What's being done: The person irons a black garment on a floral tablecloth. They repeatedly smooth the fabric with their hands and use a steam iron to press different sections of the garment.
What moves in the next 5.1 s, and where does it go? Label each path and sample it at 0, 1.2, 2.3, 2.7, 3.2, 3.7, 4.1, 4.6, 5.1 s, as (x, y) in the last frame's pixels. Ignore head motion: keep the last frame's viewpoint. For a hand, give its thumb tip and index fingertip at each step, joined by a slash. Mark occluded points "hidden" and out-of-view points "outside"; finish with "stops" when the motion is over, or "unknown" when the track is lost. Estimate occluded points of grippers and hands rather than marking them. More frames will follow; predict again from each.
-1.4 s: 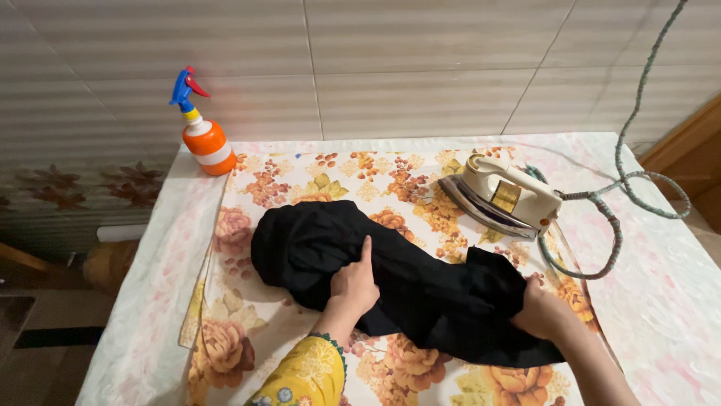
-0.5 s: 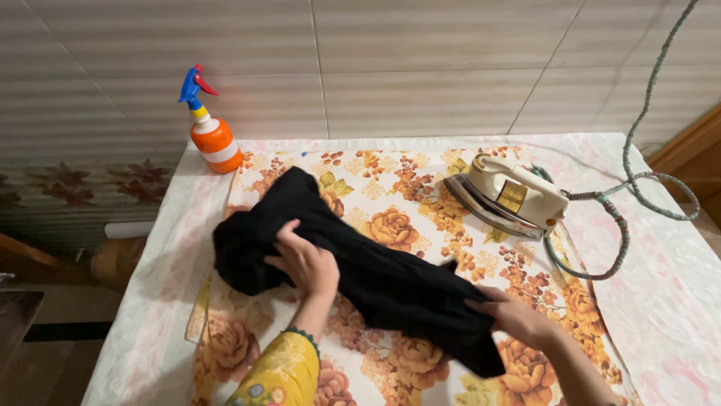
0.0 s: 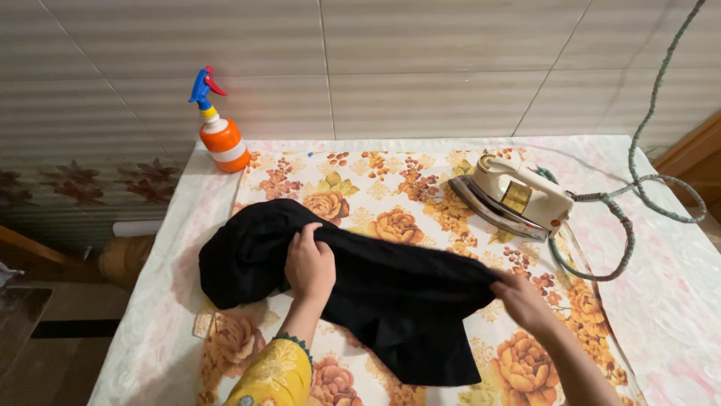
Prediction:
black trousers: (349, 284) (337, 273) (359, 265) (342, 225) (355, 234) (354, 239) (356, 236) (341, 242) (347, 229)
left hand: (318, 240)/(319, 225) (381, 256)/(388, 248) (344, 187)/(340, 177) (340, 151)/(322, 127) (338, 235)/(326, 221) (350, 275)/(345, 250) (350, 291)/(363, 287) (345, 300)/(348, 295) (287, 331)/(280, 329)
right hand: (491, 283)/(482, 280) (548, 283)/(537, 265) (543, 265)/(543, 261) (571, 202)/(568, 187) (521, 294)/(515, 277) (500, 314)/(489, 288) (422, 345)/(411, 322) (410, 349)/(389, 309) (393, 339)/(386, 338)

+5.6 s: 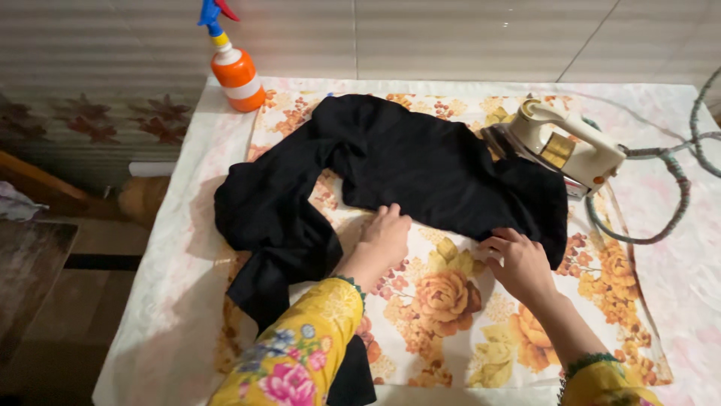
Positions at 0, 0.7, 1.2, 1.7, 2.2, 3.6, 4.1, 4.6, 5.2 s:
black trousers: (366, 180) (368, 181) (358, 198) (359, 212) (360, 214) (367, 218) stops
left hand: (400, 240)/(405, 229) (361, 211)/(370, 201) (333, 233)/(336, 233) (355, 238)/(343, 235) (426, 225)/(423, 222) (519, 320)/(519, 298) (518, 316)/(527, 308) (527, 303)/(522, 295) (502, 281)/(504, 274)
right hand: (490, 260)/(483, 249) (538, 266)/(533, 250) (517, 295)/(513, 281) (516, 288)/(525, 289) (533, 232)/(535, 218) (524, 255)/(532, 229) (540, 269)/(552, 227) (538, 253)/(551, 219) (544, 250)/(573, 215)

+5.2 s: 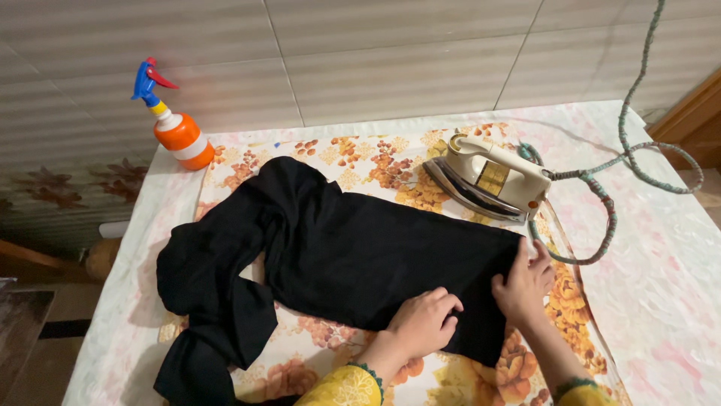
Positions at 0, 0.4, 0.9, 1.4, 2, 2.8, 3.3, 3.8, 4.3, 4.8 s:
cream corded iron: (488, 179) (488, 179) (488, 179) (484, 179) (483, 217) (432, 258) (422, 257) (417, 241) (445, 306) (499, 252)
left hand: (455, 320)/(457, 311) (425, 300)/(410, 255) (423, 284)/(407, 240) (411, 282)/(397, 246) (399, 282)/(384, 252) (345, 262)/(334, 255) (347, 270)/(336, 262) (359, 305)/(350, 288) (350, 326)/(345, 330) (349, 330)/(342, 331)
right hand: (500, 277)/(521, 239) (471, 357)/(474, 264) (472, 239)/(501, 194) (492, 163)/(499, 152) (490, 206)/(486, 191) (429, 253)/(426, 236) (419, 246)/(424, 235) (412, 224)/(414, 210) (457, 288)/(448, 272) (510, 224)/(510, 224)

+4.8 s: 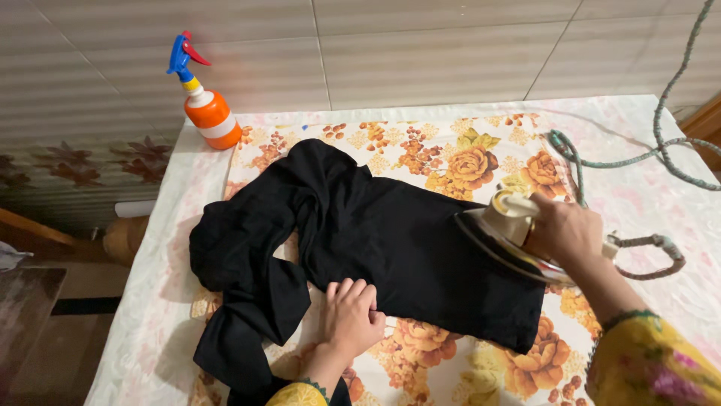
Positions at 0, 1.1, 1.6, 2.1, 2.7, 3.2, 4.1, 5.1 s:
cream corded iron: (527, 239) (511, 334) (510, 310) (515, 341) (425, 289) (413, 283) (533, 262) (497, 320)
left hand: (374, 309)/(368, 310) (374, 308)/(370, 307) (372, 309)/(370, 309) (357, 302)/(359, 293) (336, 303)/(341, 295) (337, 309)/(329, 293) (399, 301)/(397, 285) (396, 280)/(387, 271)
right hand: (538, 213)/(537, 213) (525, 320)/(517, 307) (526, 293)/(516, 279) (524, 332)/(512, 304) (428, 276)/(419, 262) (416, 268)/(404, 257) (547, 238)/(541, 236) (510, 305)/(500, 291)

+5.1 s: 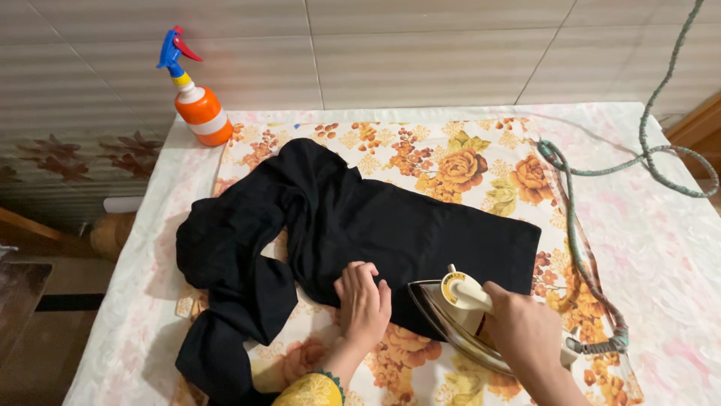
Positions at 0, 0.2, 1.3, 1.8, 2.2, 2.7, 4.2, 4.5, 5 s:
black trousers: (336, 245) (336, 245) (336, 244) (332, 249) (333, 248) (331, 245) (340, 246) (341, 248) (356, 243)
cream corded iron: (484, 321) (477, 308) (395, 224) (373, 283) (414, 303) (452, 251) (489, 168) stops
left hand: (386, 281)/(377, 271) (379, 279)/(372, 270) (333, 247)/(325, 249) (296, 240)/(290, 242) (309, 241)/(302, 244) (366, 244)/(357, 245) (457, 345)/(449, 320) (465, 326)/(464, 325) (472, 301)/(470, 296)
right hand: (498, 307)/(488, 293) (489, 294)/(480, 280) (395, 201)/(389, 202) (368, 269)/(361, 262) (415, 291)/(406, 283) (462, 225)/(453, 223) (499, 276)/(526, 251) (502, 289)/(506, 256) (549, 293)/(565, 256)

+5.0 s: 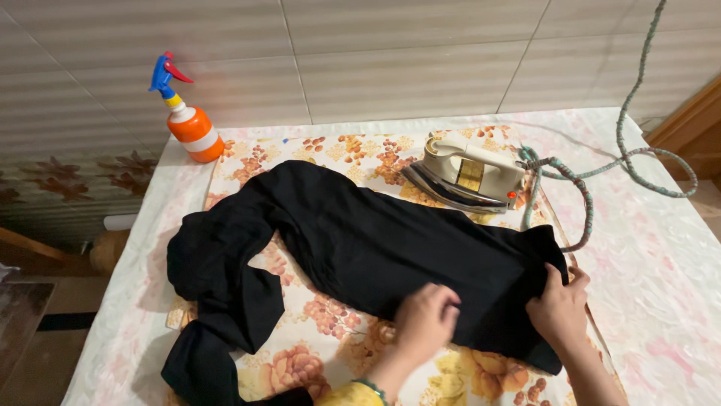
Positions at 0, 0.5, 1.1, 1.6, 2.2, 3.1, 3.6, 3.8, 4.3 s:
black trousers: (344, 254) (351, 254) (350, 252) (351, 270) (356, 270) (370, 265) (372, 268) (371, 267) (375, 260)
left hand: (455, 308)/(453, 303) (347, 280)/(334, 261) (316, 286)/(317, 272) (324, 315)/(317, 318) (349, 228)/(346, 226) (365, 197)/(371, 186) (371, 188)/(366, 188) (372, 189)/(369, 187) (399, 248)/(392, 221)
right hand: (536, 299)/(550, 261) (549, 300)/(566, 272) (465, 334)/(464, 324) (497, 367)/(498, 356) (525, 252)/(529, 234) (522, 242)/(528, 233) (529, 244)/(533, 243) (532, 241)/(536, 240) (447, 280)/(461, 247)

